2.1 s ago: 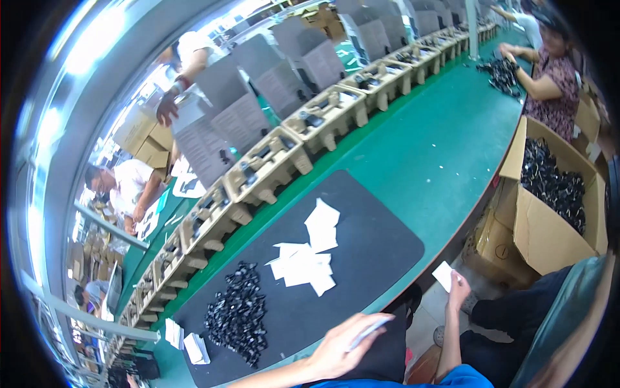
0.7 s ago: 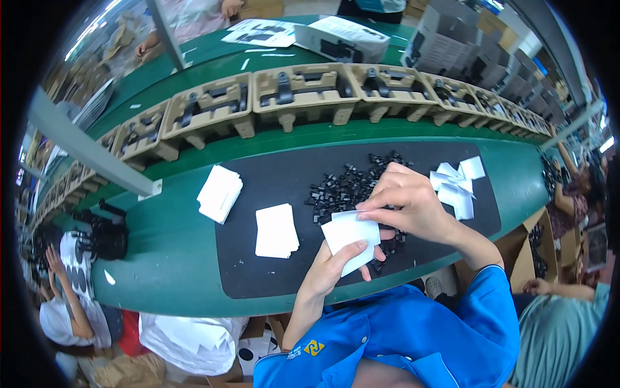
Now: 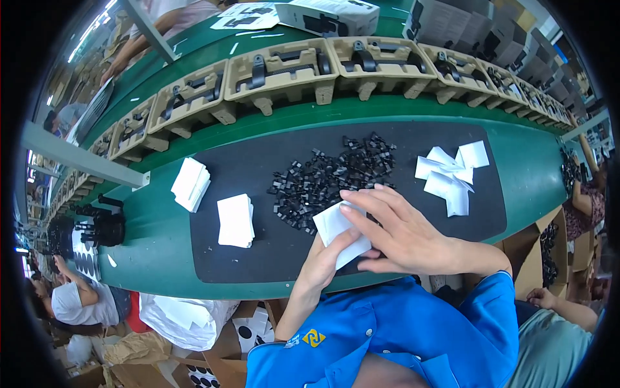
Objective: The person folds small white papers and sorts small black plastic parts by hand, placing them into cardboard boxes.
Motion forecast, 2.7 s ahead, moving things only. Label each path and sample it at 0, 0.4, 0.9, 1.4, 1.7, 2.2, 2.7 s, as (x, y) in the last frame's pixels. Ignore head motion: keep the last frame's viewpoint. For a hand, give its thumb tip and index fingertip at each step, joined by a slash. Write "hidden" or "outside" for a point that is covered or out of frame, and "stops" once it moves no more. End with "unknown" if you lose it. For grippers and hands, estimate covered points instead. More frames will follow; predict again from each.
stack of small white paper envelopes: (339, 233) (360, 293) (390, 363) (366, 366) (369, 366) (385, 371) (379, 382)
small white paper envelope: hidden hidden hidden hidden hidden (395, 381) (411, 371)
left hand: (350, 229)/(353, 210) (375, 298)/(374, 271) (399, 375)/(402, 349) (389, 376)/(389, 352) (393, 378)/(394, 352) outside/(404, 359) (400, 384)/(394, 364)
right hand: (365, 257)/(343, 206) (382, 312)/(378, 297) (414, 382)/(410, 373) (422, 304)/(407, 298) (439, 329)/(433, 324) (434, 376)/(422, 374) (429, 375)/(427, 371)

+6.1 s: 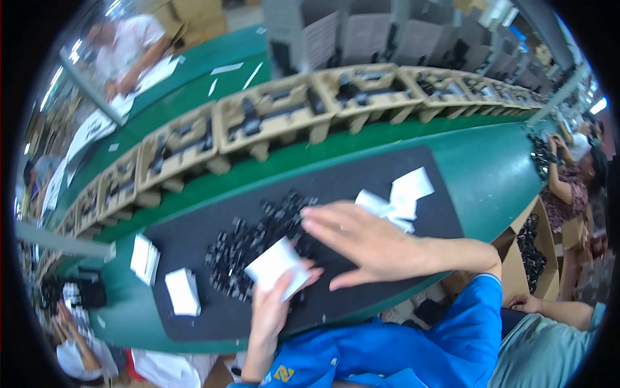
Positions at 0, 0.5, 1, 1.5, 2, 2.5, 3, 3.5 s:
stack of small white paper envelopes: (278, 269) (230, 329) (212, 329) (224, 339) (212, 348) (192, 350) (191, 350) outside
small white paper envelope: hidden hidden hidden hidden (225, 357) (215, 370) (215, 372) outside
small black plastic clip: hidden hidden (270, 294) (211, 364) hidden hidden hidden hidden
left hand: (270, 289)/(270, 276) (242, 333)/(249, 322) (232, 343)/(228, 331) (234, 352)/(233, 339) (229, 361)/(217, 347) (204, 362)/(187, 333) (209, 367)/(192, 338) outside
right hand: (369, 227)/(356, 182) (238, 345)/(223, 343) (274, 299)/(269, 291) (225, 373)/(214, 370) (242, 371)/(232, 362) (228, 371)/(209, 371) (223, 382)/(214, 374) outside

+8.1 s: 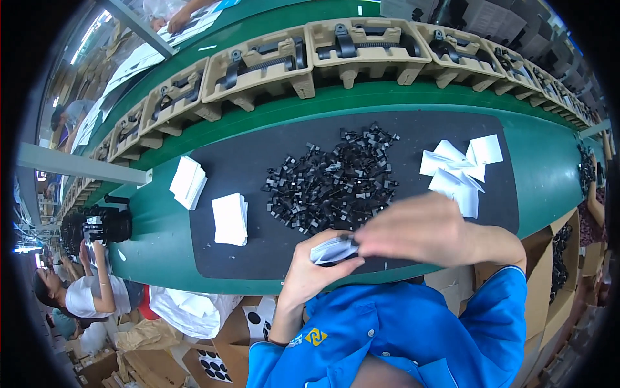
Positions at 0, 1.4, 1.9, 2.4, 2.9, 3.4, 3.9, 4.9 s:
stack of small white paper envelopes: (332, 249) (312, 241) (314, 241) (320, 253) (239, 241) (247, 242) (281, 240) (250, 284)
small white paper envelope: hidden (354, 259) (352, 252) (353, 272) (497, 61) hidden hidden hidden
left hand: (355, 266)/(351, 240) (323, 252)/(311, 209) (347, 254)/(318, 207) (324, 252)/(323, 234) (233, 236)/(237, 223) (247, 240)/(249, 225) (296, 249)/(296, 226) (276, 289)/(268, 277)
right hand: (371, 245)/(364, 231) (380, 247)/(356, 248) (366, 253)/(364, 241) (365, 269)/(377, 259) (498, 59)/(502, 57) (461, 63)/(469, 58) (307, 258)/(281, 236) (324, 214)/(328, 207)

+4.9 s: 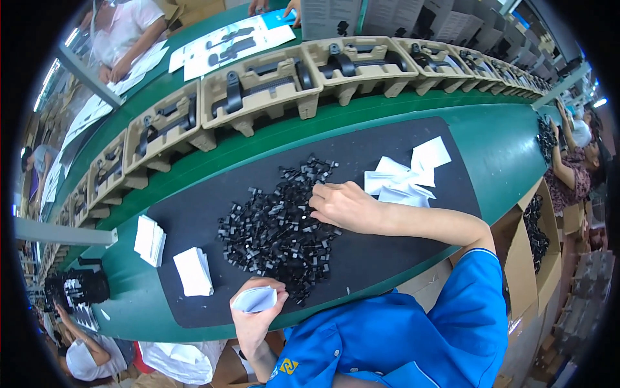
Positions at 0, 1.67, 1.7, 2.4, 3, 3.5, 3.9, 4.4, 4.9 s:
stack of small white paper envelopes: (255, 299) (257, 288) (257, 286) (258, 292) (242, 287) (188, 287) (189, 295) (231, 286) (246, 318)
small white paper envelope: hidden (294, 290) (295, 290) (287, 293) (303, 272) (395, 59) (403, 58) hidden hidden
left hand: (285, 298)/(274, 287) (286, 295)/(248, 253) (282, 293)/(249, 252) (287, 300)/(250, 256) (239, 278)/(236, 260) (180, 279)/(179, 265) (180, 288)/(178, 273) (242, 289)/(241, 270) (270, 325)/(266, 305)
right hand: (318, 214)/(321, 208) (314, 281)/(288, 279) (316, 280)/(290, 279) (302, 295)/(297, 284) (318, 253)/(320, 243) (402, 59)/(404, 56) (396, 62)/(405, 56) (256, 296)/(214, 278) (256, 331)/(249, 325)

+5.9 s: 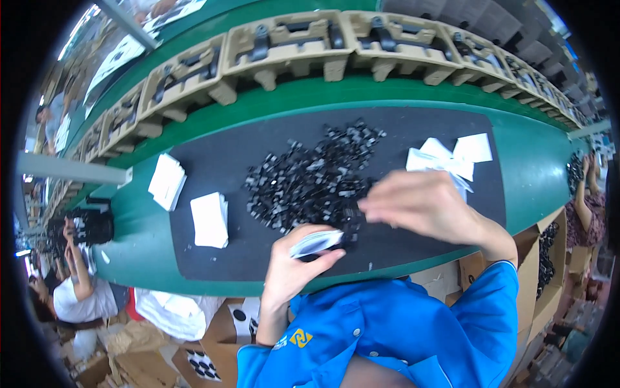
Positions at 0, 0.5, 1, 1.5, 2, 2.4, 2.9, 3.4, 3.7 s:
stack of small white paper envelopes: (316, 242) (324, 255) (285, 267) (291, 240) (281, 250) (231, 224) (204, 225) (212, 242) (259, 227)
small white paper envelope: hidden (332, 260) (325, 265) (337, 252) (315, 257) (367, 124) hidden hidden hidden
left hand: (338, 257)/(331, 236) (337, 274)/(344, 242) (324, 275)/(287, 219) (313, 251)/(295, 207) (316, 257)/(291, 213) (236, 219)/(234, 202) (200, 225)/(209, 216) (204, 233)/(206, 213) (266, 230)/(266, 208)
right hand: (379, 218)/(366, 207) (362, 261)/(347, 251) (343, 266)/(321, 244) (360, 242)/(333, 246) (331, 258)/(333, 249) (395, 125)/(397, 122) (433, 43)/(433, 41) (409, 50)/(414, 43) (284, 254)/(243, 200)

